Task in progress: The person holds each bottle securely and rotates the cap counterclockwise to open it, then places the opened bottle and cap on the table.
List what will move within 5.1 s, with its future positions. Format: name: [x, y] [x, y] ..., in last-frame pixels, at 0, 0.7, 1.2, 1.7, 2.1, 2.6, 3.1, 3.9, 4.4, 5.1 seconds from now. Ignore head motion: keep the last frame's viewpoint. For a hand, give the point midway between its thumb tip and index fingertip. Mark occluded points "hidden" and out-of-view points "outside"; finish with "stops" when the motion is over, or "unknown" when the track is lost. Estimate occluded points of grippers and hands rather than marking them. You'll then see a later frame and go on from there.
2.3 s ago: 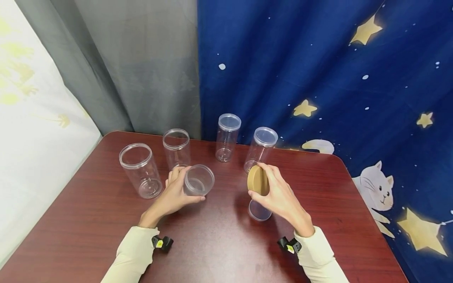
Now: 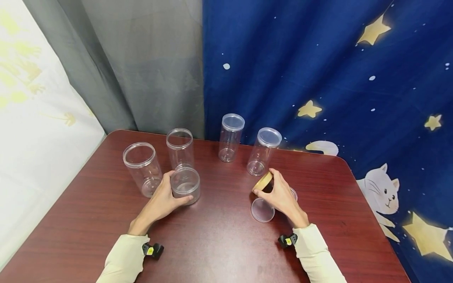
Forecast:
left hand: [178, 185] [178, 184] [178, 183] [195, 174] [216, 160] [221, 147] [222, 142] [227, 136] [229, 137] [227, 141]

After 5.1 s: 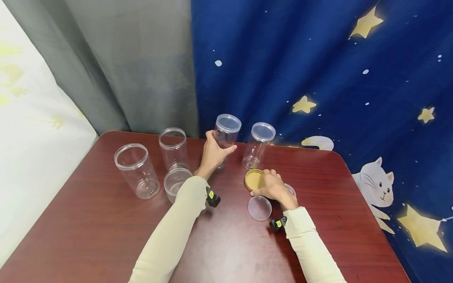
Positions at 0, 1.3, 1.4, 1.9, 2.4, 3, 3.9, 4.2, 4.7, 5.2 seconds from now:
tall clear plastic jar: [224, 142] [229, 159] [228, 160] [228, 167] [232, 171] [232, 174] [231, 180] [230, 182] [232, 177] [234, 181]
clear plastic lid: [228, 123] [237, 147] [235, 148] [238, 155] [242, 160] [242, 160] [239, 164] [238, 166] [238, 161] [240, 165]
left hand: [221, 139] [225, 160] [224, 160] [225, 167] [229, 171] [233, 174] [234, 178] [233, 179] [234, 175] [237, 179]
right hand: [254, 185] [255, 181] [255, 179] [253, 157] [236, 161] [234, 162] [231, 170] [229, 172] [230, 160] [229, 161]

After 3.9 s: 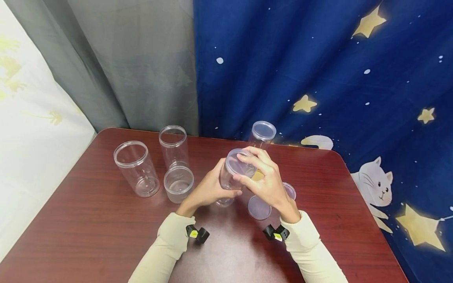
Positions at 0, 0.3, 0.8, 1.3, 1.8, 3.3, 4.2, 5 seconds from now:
right hand: [232, 169] [230, 171] [231, 159] [230, 160] [226, 169] [232, 158] [231, 163] [228, 170]

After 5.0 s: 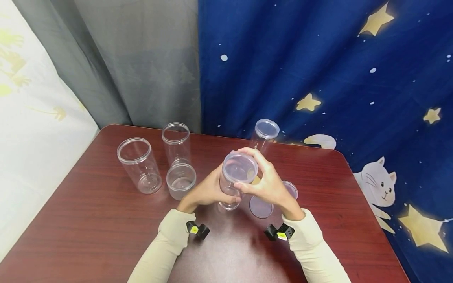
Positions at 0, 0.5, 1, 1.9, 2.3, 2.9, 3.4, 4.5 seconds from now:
tall clear plastic jar: [233, 182] [233, 171] [234, 170] [234, 175] [234, 177] [234, 182] [235, 177] [237, 176]
clear plastic lid: [240, 167] [241, 156] [242, 156] [241, 159] [241, 160] [239, 165] [242, 160] [244, 159]
right hand: [232, 168] [240, 156] [237, 154] [235, 158] [234, 160] [234, 164] [237, 156] [234, 157]

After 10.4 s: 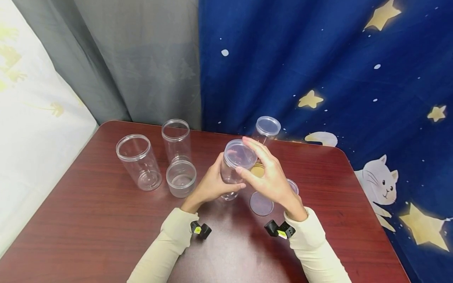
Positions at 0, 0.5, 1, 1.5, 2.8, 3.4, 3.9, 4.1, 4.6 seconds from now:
tall clear plastic jar: [233, 171] [233, 170] [235, 169] [235, 168] [218, 157] [212, 154] [208, 154] stops
clear plastic lid: [241, 154] [242, 155] [244, 156] [245, 155] [277, 179] [284, 189] [285, 198] [285, 201] [287, 210]
left hand: [236, 169] [236, 169] [237, 169] [236, 169] [217, 154] [208, 152] [203, 152] [202, 152] [199, 150]
right hand: [236, 156] [237, 153] [234, 156] [238, 154] [265, 174] [275, 186] [280, 198] [279, 202] [283, 209]

